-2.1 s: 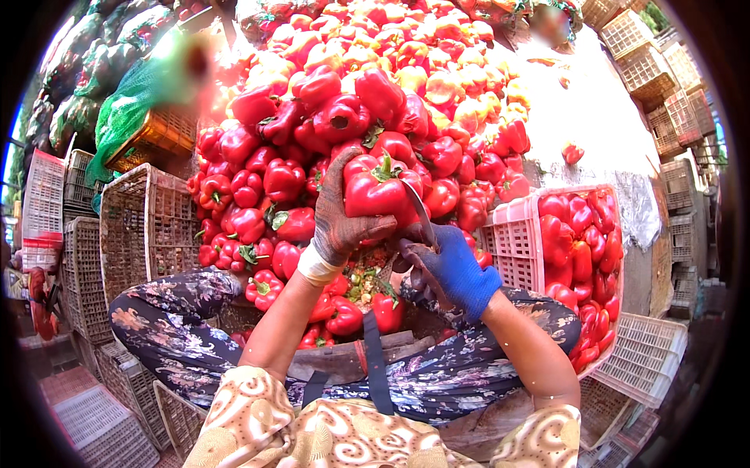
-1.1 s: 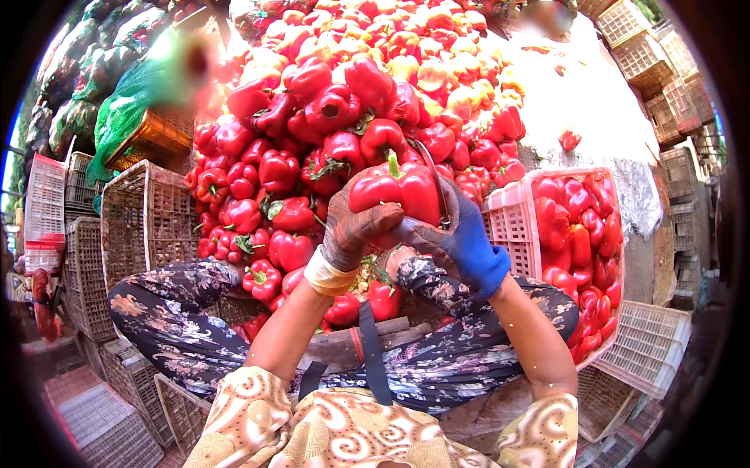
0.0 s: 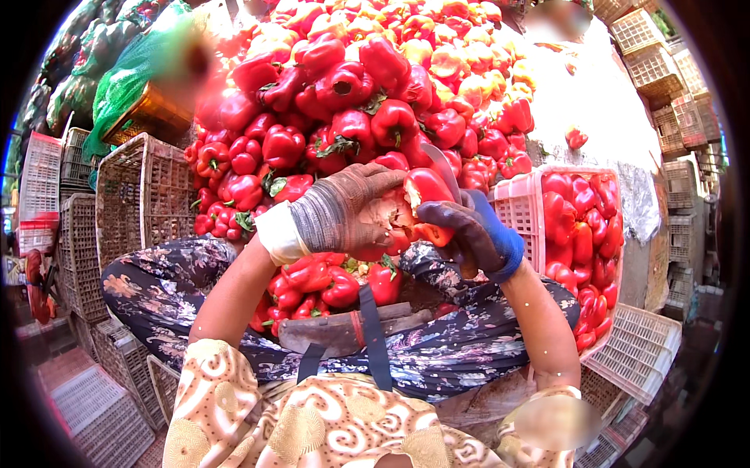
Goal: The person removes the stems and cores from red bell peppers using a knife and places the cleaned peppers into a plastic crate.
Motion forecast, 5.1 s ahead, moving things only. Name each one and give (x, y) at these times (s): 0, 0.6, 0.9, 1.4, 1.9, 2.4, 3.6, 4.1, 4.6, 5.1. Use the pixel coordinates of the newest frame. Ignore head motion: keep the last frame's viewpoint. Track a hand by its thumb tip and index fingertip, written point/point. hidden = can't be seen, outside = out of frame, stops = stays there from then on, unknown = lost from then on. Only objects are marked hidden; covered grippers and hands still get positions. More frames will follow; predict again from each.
curved knife: (450, 185) (433, 198) (442, 189) (442, 189) (442, 168) (427, 169) (415, 196) (420, 187) (609, 240) (566, 234)
large red bell pepper: (410, 208) (371, 188) (393, 197) (393, 208) (410, 217) (388, 214) (365, 224) (385, 231) (591, 247) (581, 237)
left hand: (386, 241)/(406, 171) (379, 205)/(370, 185) (400, 213)/(393, 190) (395, 227)/(398, 198) (402, 244)/(402, 202) (380, 239)/(375, 193) (334, 233)/(330, 161) (340, 156)/(345, 150) (337, 155)/(337, 152) (354, 175)/(352, 168)
right hand: (428, 207)/(421, 209) (405, 219)/(402, 201) (407, 213)/(405, 211) (408, 213)/(411, 186) (416, 213)/(403, 190) (397, 215)/(386, 190) (383, 223)/(380, 225) (397, 225)/(399, 206) (587, 245)/(616, 231) (553, 250)/(565, 239)

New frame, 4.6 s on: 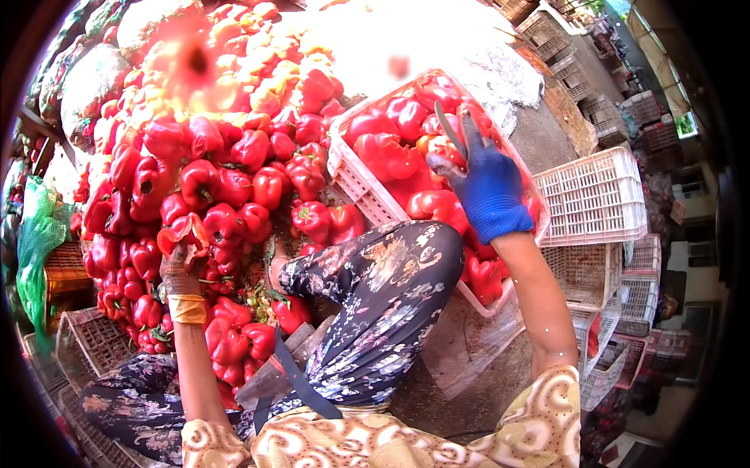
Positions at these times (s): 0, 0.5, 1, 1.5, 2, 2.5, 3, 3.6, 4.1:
curved knife: (455, 138) (419, 161) (437, 146) (461, 102) (411, 119) (400, 123) (384, 94) (269, 192) (248, 205)
left hand: (178, 241)/(181, 236) (199, 247)/(198, 241) (320, 177)/(319, 157) (386, 135)/(372, 98) (361, 171)/(359, 133) (383, 158)/(378, 137) (248, 217)/(203, 216) (242, 220)/(215, 209) (228, 277)/(194, 206)
right hand: (428, 161)/(459, 122) (415, 186)/(422, 166) (410, 169)/(416, 139) (426, 118)/(432, 96) (408, 135)/(403, 110) (398, 138)/(389, 116) (392, 114)/(382, 91) (248, 217)/(251, 198) (228, 247)/(226, 188)

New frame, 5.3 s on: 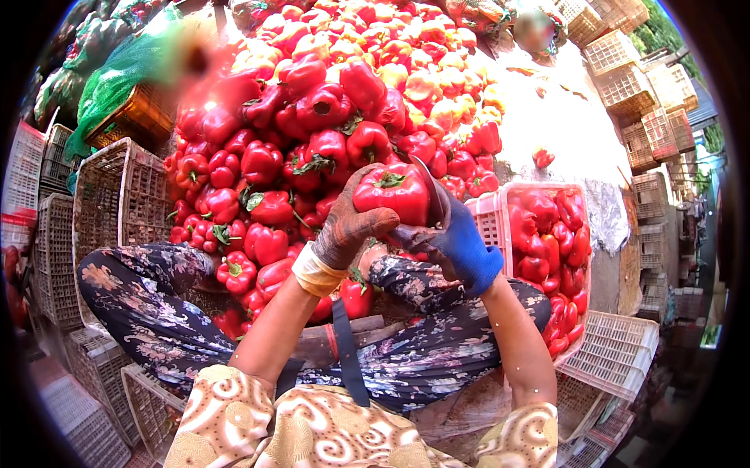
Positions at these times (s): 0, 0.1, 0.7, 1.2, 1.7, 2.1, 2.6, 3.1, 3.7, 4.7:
curved knife: (432, 194) (432, 199) (432, 209) (430, 209) (433, 202) (432, 196) (435, 196) (544, 192) (571, 211) (563, 195)
red bell pepper: (393, 195) (392, 200) (390, 230) (390, 228) (379, 214) (386, 199) (388, 210) (508, 178) (572, 203) hidden
red pepper piece: hidden hidden hidden hidden hidden hidden hidden (336, 234) (331, 246) (396, 226)
pale pepper core: hidden hidden hidden (378, 222) hidden hidden hidden (325, 214) (322, 228) (384, 208)
left hand: (392, 216)/(385, 173) (401, 218)/(388, 176) (372, 223)/(385, 203) (372, 235)/(372, 184) (384, 229)/(382, 201) (386, 222)/(382, 199) (387, 218)/(377, 198) (333, 218)/(329, 203) (329, 230)/(325, 215) (391, 212)/(390, 199)
right hand: (395, 232)/(412, 170) (392, 239)/(413, 175) (400, 250)/(399, 196) (402, 245)/(407, 183) (397, 231)/(403, 181) (400, 223)/(405, 194) (409, 225)/(410, 193) (511, 200)/(513, 193) (569, 232)/(570, 206) (559, 196)/(567, 189)

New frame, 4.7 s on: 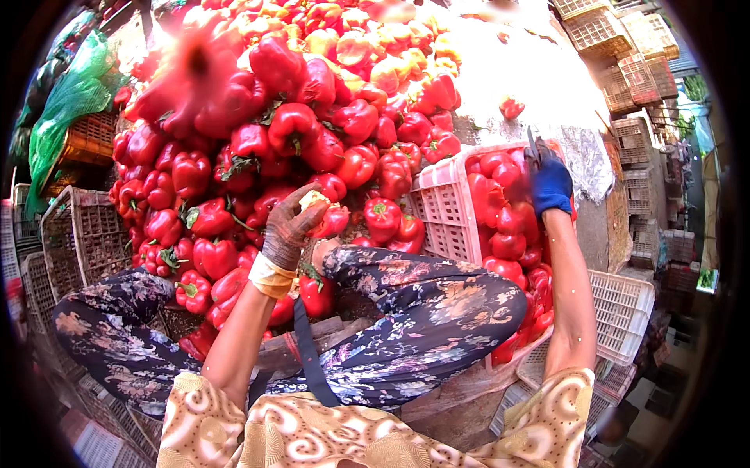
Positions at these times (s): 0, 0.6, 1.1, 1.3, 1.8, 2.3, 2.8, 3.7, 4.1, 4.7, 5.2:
curved knife: (533, 150) (397, 204) (409, 200) (403, 203) (466, 181) (463, 175) (486, 144) (322, 193) (329, 193) (288, 214) (298, 219)
long-stemmed red bell pepper: (211, 218) (211, 218) (211, 218) (211, 218) (211, 218) (211, 218) (211, 218) (211, 218) (229, 219) (237, 210) (196, 200)
red pepper piece: (330, 220) (361, 224) (372, 229) (380, 225) (472, 167) hidden hidden hidden hidden hidden hidden
pale pepper core: (313, 202) (323, 192) (291, 187) (294, 193) (294, 201) (291, 209) (228, 176) hidden hidden hidden hidden
left hand: (320, 207)/(320, 190) (333, 200)/(337, 175) (299, 186)/(299, 174) (300, 193)/(300, 179) (297, 203)/(300, 195) (294, 210)/(297, 203) (231, 176)/(234, 162) (197, 230)/(190, 196) (226, 234)/(218, 198) (255, 238)/(234, 179) (179, 209)/(194, 168)
right hand: (528, 152)/(537, 142) (363, 231)/(371, 197) (382, 232)/(376, 209) (387, 229)/(392, 202) (473, 193)/(475, 156) (474, 179)/(469, 158) (475, 167)/(477, 143) (296, 219)/(288, 212) (301, 211)/(298, 207) (281, 242)/(284, 222) (276, 253)/(274, 213)

